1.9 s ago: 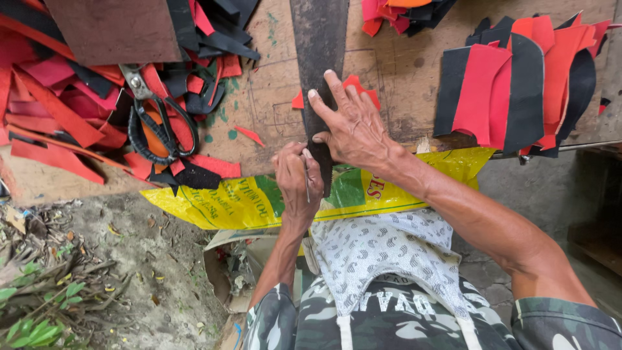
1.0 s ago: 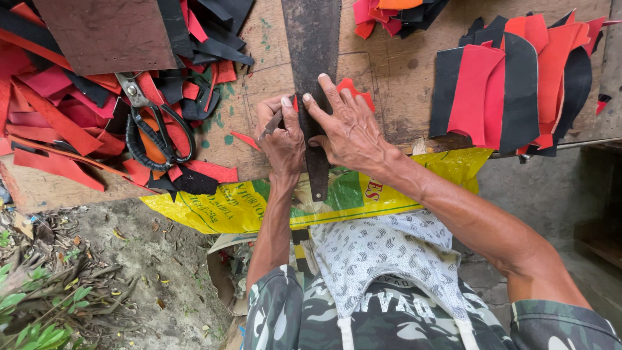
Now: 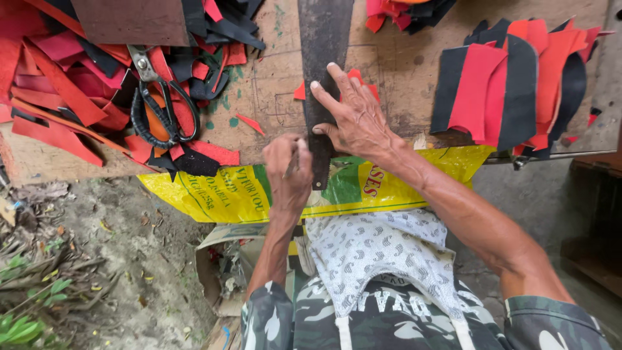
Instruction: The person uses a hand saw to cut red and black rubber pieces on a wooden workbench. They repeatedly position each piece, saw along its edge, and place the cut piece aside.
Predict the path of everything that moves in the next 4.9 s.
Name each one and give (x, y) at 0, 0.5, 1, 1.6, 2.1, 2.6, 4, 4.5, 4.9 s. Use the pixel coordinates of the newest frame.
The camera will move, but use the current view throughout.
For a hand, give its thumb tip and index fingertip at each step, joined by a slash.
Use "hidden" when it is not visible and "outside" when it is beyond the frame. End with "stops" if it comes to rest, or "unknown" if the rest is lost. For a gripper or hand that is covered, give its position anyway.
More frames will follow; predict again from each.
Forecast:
hand saw blade: (324, 51) (293, 45) (261, 50) (261, 43) (266, 46) (286, 47) (326, 52) stops
small metal knife: (294, 160) (241, 179) (189, 177) (185, 178) (188, 176) (235, 177) (295, 180) (291, 175) (291, 174)
red and black scalloped rubber piece: (348, 94) (333, 101) (353, 95) (339, 101) (330, 95) (330, 91) (338, 99) (336, 93) (336, 93)
left hand: (300, 148)/(296, 145) (269, 171)/(269, 167) (225, 171)/(228, 171) (224, 173)/(227, 177) (230, 173)/(232, 177) (267, 175)/(269, 172) (317, 171)/(322, 173) (312, 164)/(317, 170) (316, 164)/(320, 170)
right hand: (321, 130)/(317, 86) (349, 114)/(360, 80) (376, 121)/(377, 116) (318, 79)/(313, 60) (313, 64)/(309, 60) (365, 88)/(356, 72) (358, 114)/(336, 76) (357, 108)/(327, 71) (359, 110)/(325, 71)

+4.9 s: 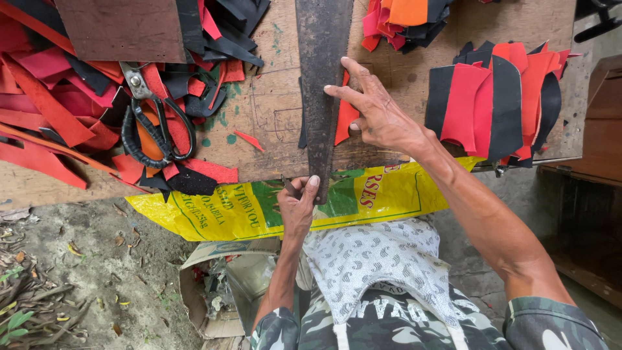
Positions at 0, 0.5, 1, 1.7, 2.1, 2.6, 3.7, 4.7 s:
small metal knife: (291, 188) (291, 187) (292, 186) (292, 187) (257, 207) (283, 159) (301, 118) (307, 192)
left hand: (316, 178)/(320, 184) (316, 177)/(320, 185) (318, 178)/(323, 183) (317, 179)/(323, 184) (272, 194)/(279, 178) (293, 141)/(288, 142) (311, 89)/(309, 92) (313, 161)/(311, 156)
right hand: (358, 125)/(328, 89) (360, 124)/(331, 85) (322, 137)/(317, 80) (323, 138)/(318, 80) (326, 140)/(321, 85) (329, 139)/(324, 88) stops

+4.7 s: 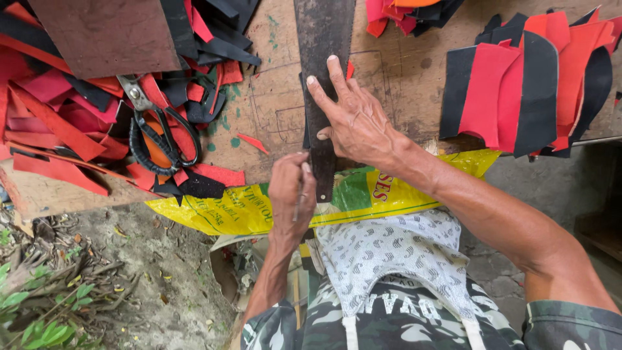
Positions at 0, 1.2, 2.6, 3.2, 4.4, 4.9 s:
hand saw blade: (324, 64) (324, 64) (284, 68) (257, 71) (307, 71) (304, 78)
small metal knife: (299, 199) (287, 113) (231, 198) (197, 211) (291, 205) (285, 212)
red and black scalloped rubber piece: (332, 105) (332, 105) (321, 102) (324, 110) (333, 119) (329, 123)
left hand: (305, 167)/(302, 162) (295, 86)/(295, 83) (261, 190)/(261, 183) (229, 200)/(232, 193) (315, 197)/(318, 196) (308, 202)/(312, 195)
right hand: (327, 136)/(312, 82) (327, 136)/(311, 82) (361, 126)/(356, 112) (344, 83)/(353, 60) (363, 144)/(361, 121) (360, 145)/(359, 122)

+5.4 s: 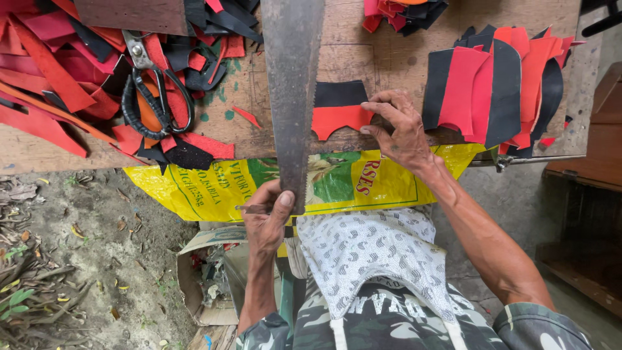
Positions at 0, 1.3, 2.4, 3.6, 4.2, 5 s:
hand saw blade: (292, 70) (322, 64) (324, 65) (328, 58) stops
small metal knife: (255, 209) (300, 189) (296, 190) (254, 158) (289, 111) (305, 144)
left hand: (288, 194)/(290, 185) (319, 181)/(316, 160) (317, 183)/(309, 165) (271, 134)/(269, 116) (299, 93)/(298, 90) (307, 123)/(307, 110)
right hand: (365, 130)/(366, 105) (320, 129)/(319, 96) (320, 128)/(318, 94) (325, 130)/(318, 90) stops

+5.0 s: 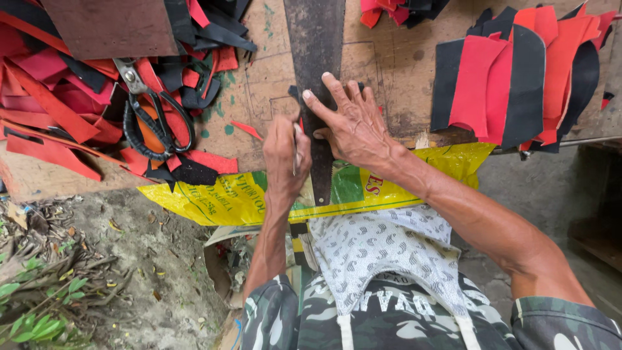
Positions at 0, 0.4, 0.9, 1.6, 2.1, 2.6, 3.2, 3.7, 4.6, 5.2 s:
hand saw blade: (317, 64) (317, 64) (317, 64) (317, 64) (280, 56) (248, 7) (250, 7) outside (242, 17) (239, 15)
small metal knife: (295, 156) (297, 164) (304, 165) (292, 204) (241, 199) (219, 179) (220, 177) (218, 174) (216, 178) (214, 179)
red and black scalloped rubber piece: (331, 110) (331, 110) (331, 110) (331, 110) (328, 109) (328, 110) (466, 81) (477, 61) (495, 71) (493, 75)
left hand: (297, 134)/(296, 121) (299, 138)/(297, 131) (304, 143)/(301, 136) (288, 183)/(284, 163) (269, 192)/(271, 188) (239, 164)/(242, 166) (239, 162)/(242, 162) (238, 161)/(239, 162) (236, 162)/(240, 165) (233, 164)/(237, 166)
right hand: (321, 136)/(308, 98) (321, 135)/(308, 98) (322, 134)/(308, 96) (320, 135)/(309, 98) (359, 128)/(368, 93) (365, 123)/(375, 101) (471, 68)/(480, 28) (456, 98)/(459, 77) (479, 74)/(493, 44) outside

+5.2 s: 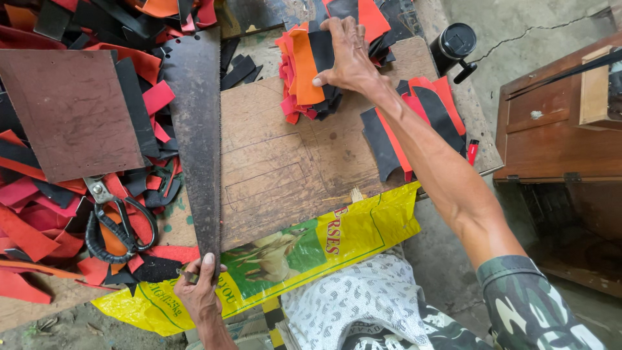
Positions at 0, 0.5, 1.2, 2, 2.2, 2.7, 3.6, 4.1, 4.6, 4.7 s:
hand saw blade: (199, 141) (198, 144) (204, 163) (216, 170) (246, 164) (258, 159) (260, 160) (265, 161) stops
small metal knife: (191, 277) (194, 277) (198, 277) (211, 277) (243, 271) (257, 271) (265, 268) (261, 273) (270, 268) (270, 269)
orange and black rubber piece: (315, 66) (289, 175) (272, 195) (276, 198) stops
left hand: (208, 258)/(212, 259) (210, 261)/(215, 263) (215, 259)/(220, 257) (230, 258)/(241, 257) (260, 258)/(269, 257) (270, 257)/(279, 257) (276, 254)/(282, 250) (272, 258)/(279, 257) (281, 252)/(284, 245) (282, 253)/(285, 246)
right hand: (319, 83)/(326, 28) (301, 144)/(294, 116) (303, 219)/(279, 185) (290, 231)/(258, 221) (296, 224)/(269, 217) (314, 200)/(311, 176) (277, 209)/(269, 187) (295, 213)/(279, 192) (274, 207)/(262, 184) (277, 208)/(263, 187)

